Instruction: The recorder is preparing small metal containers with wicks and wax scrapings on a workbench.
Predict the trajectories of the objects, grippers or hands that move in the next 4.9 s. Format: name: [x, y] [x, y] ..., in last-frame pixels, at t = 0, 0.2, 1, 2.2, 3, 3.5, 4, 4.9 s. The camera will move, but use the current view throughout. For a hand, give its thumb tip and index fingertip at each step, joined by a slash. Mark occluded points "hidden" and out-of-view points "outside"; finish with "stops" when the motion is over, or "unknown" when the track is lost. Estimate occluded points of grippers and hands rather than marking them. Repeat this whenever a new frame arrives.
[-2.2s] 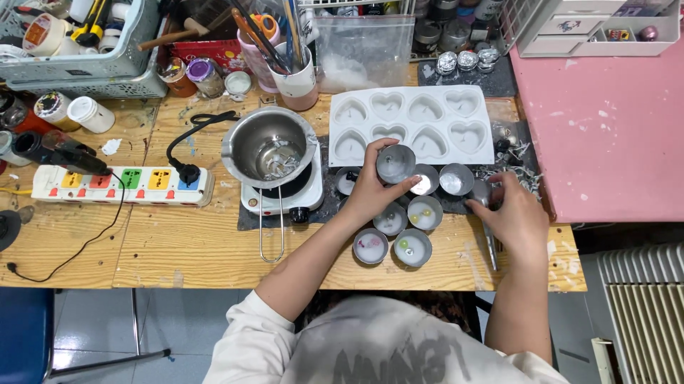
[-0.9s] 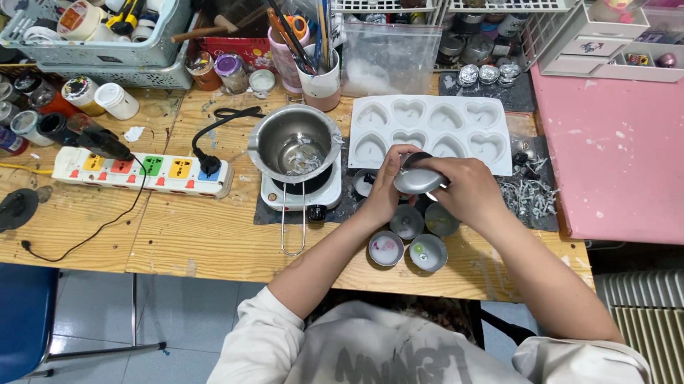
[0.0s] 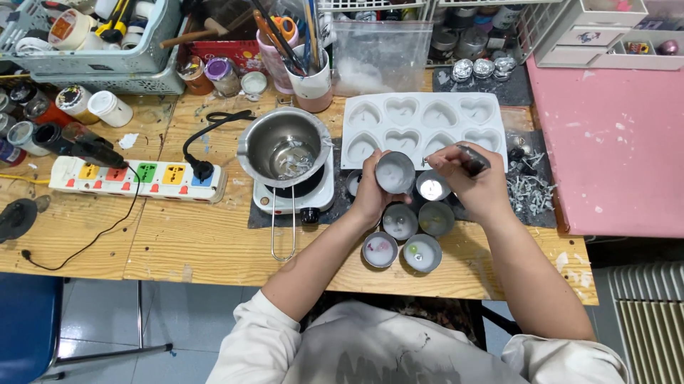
metal spoon: [471, 160] [544, 140] [521, 143] [389, 177] [389, 176] stops
left hand: [374, 150]/[401, 160] [374, 151]/[404, 164] [376, 150]/[405, 164] [369, 159]/[389, 172] [360, 159]/[385, 168] [363, 161]/[387, 168] [366, 160]/[389, 167] [365, 154]/[388, 164]
right hand: [436, 161]/[435, 161] [496, 137]/[495, 141] [518, 159]/[527, 147] [418, 186]/[418, 185] [415, 181]/[411, 176] stops

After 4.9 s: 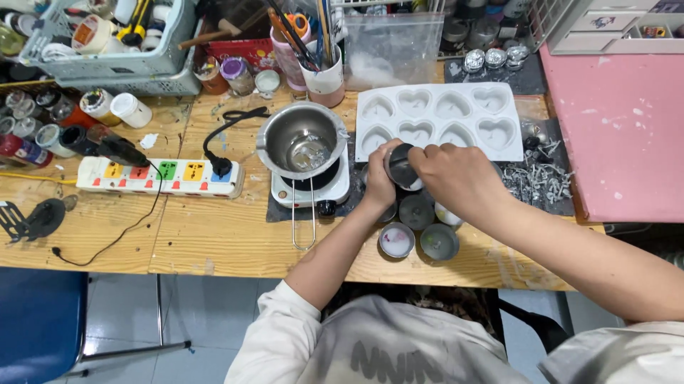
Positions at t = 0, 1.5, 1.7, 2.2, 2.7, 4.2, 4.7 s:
right hand: [429, 168]/[428, 165] [431, 166]/[433, 166] [427, 173]/[429, 172] [429, 163]/[435, 163] [419, 180]/[436, 184] [427, 182]/[428, 181] [433, 171]/[433, 171]

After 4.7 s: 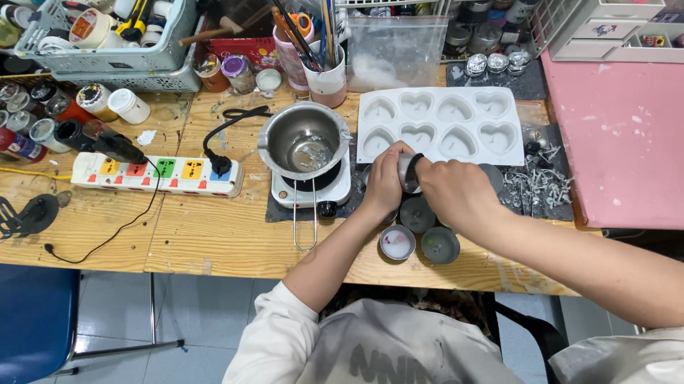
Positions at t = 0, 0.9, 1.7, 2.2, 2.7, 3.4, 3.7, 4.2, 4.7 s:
small round metal candle tin: [410, 173] [400, 158] [395, 160] [396, 167] [395, 169] [408, 172] [414, 172] [404, 159] [405, 164]
metal spoon: [415, 167] [338, 116] [407, 137] [403, 161] [404, 161] [408, 173] [422, 170] [382, 117] [333, 110]
left hand: [392, 149]/[411, 160] [371, 143]/[399, 147] [367, 151]/[396, 140] [373, 157]/[395, 157] [377, 157]/[398, 156] [393, 152]/[406, 172] [398, 149]/[412, 162] [379, 145]/[401, 144] [383, 143]/[410, 155]
right hand: [437, 176]/[437, 176] [335, 112]/[364, 136] [414, 141]/[444, 139] [426, 166]/[428, 162] [422, 174]/[424, 173] [427, 183]/[427, 180] [425, 177]/[437, 180] [378, 118]/[402, 139] [320, 119]/[349, 102]

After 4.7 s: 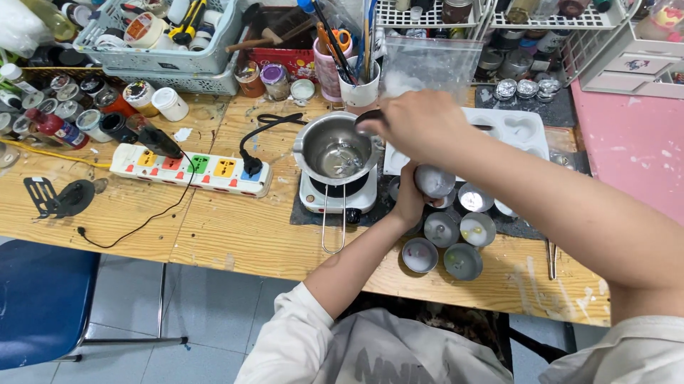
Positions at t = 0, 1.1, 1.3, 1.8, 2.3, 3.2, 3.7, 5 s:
metal spoon: [374, 122] [431, 176] [430, 175] [435, 182] [440, 179] [370, 123] [450, 168] [428, 174]
left hand: [414, 157]/[440, 170] [408, 166]/[427, 172] [417, 158]/[434, 176] [419, 163]/[441, 171] [418, 165]/[435, 166] [411, 156]/[437, 166] [412, 168]/[440, 153] [417, 159]/[430, 183]
right hand: [362, 129]/[389, 115] [455, 183]/[456, 181] [455, 185]/[457, 185] [455, 195]/[457, 192] [438, 185]/[447, 192] [356, 136]/[386, 116] [456, 176]/[484, 174] [447, 188]/[457, 181]

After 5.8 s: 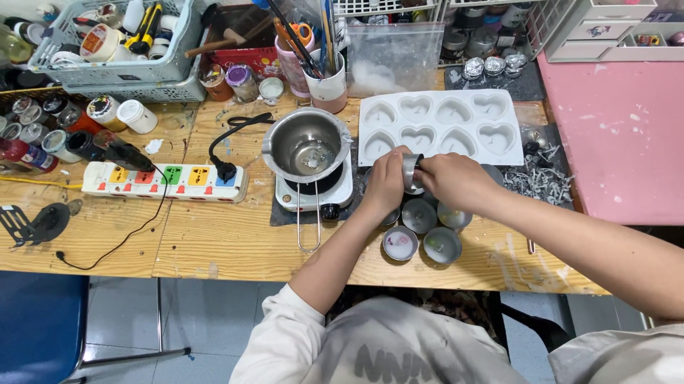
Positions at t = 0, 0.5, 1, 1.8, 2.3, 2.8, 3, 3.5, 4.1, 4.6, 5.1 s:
small round metal candle tin: [413, 173] [402, 160] [400, 159] [402, 163] [391, 163] [388, 160] [393, 161] [405, 163] [392, 159] [398, 164] [400, 169]
metal spoon: [419, 167] [379, 123] [324, 112] [406, 148] [394, 155] [388, 155] [392, 154] [405, 157] [394, 154] [397, 159] [399, 162]
left hand: [395, 150]/[411, 165] [377, 146]/[400, 152] [377, 140]/[400, 163] [378, 150]/[411, 144] [365, 157]/[390, 146] [368, 150]/[392, 151] [373, 148]/[398, 148] [377, 149]/[403, 143] [371, 146]/[398, 145] [379, 146]/[406, 145] [394, 150]/[397, 174]
right hand: [417, 176]/[429, 179] [378, 121]/[396, 147] [325, 123]/[345, 110] [420, 161]/[421, 128] [420, 158]/[422, 157] [412, 160]/[414, 159] [415, 159]/[419, 160] [426, 155]/[430, 152] [418, 156]/[421, 155] [420, 165]/[420, 161] [420, 167]/[422, 165]

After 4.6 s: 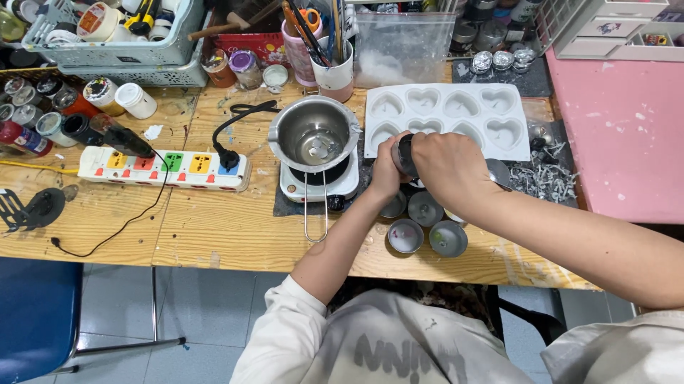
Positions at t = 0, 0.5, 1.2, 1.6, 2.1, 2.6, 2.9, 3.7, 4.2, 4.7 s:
small round metal candle tin: [406, 156] [409, 161] [421, 167] [418, 158] stops
metal spoon: [407, 150] [410, 154] [426, 157] [420, 150] [423, 155] [425, 153] [429, 154] [430, 156] [426, 156] [429, 164]
left hand: [388, 137]/[415, 136] [403, 141]/[406, 166] [413, 146]/[414, 176] [403, 133]/[424, 149] [407, 141]/[424, 160] [406, 138]/[415, 163] [407, 139]/[423, 162] [407, 136]/[428, 167] [406, 134]/[416, 170] [400, 135]/[428, 140]
right hand: [432, 158]/[432, 153] [431, 160]/[433, 157] [453, 158]/[450, 153] [442, 152]/[442, 150] [445, 156]/[445, 149] [429, 151]/[440, 144] [432, 154]/[445, 146] [436, 173]/[418, 144] [429, 173]/[417, 142] [432, 178]/[420, 141]

